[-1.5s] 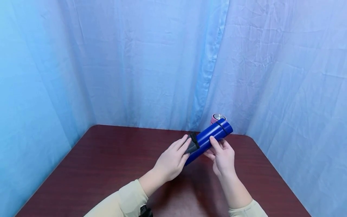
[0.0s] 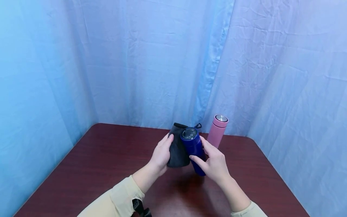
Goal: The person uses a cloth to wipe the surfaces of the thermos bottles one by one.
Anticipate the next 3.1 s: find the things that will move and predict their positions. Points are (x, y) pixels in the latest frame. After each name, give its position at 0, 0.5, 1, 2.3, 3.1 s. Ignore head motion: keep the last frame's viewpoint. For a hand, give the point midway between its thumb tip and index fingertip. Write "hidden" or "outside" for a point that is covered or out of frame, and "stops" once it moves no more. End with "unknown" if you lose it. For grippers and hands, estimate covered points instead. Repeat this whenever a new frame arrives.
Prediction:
blue thermos bottle: (195, 151) (197, 157) (198, 151) (207, 134) (211, 129)
dark gray cloth: (178, 146) (181, 134) (186, 134) (183, 154) (186, 149)
left hand: (176, 132) (191, 140) (187, 133) (180, 134) (177, 133)
right hand: (195, 145) (193, 149) (198, 146) (214, 132) (222, 128)

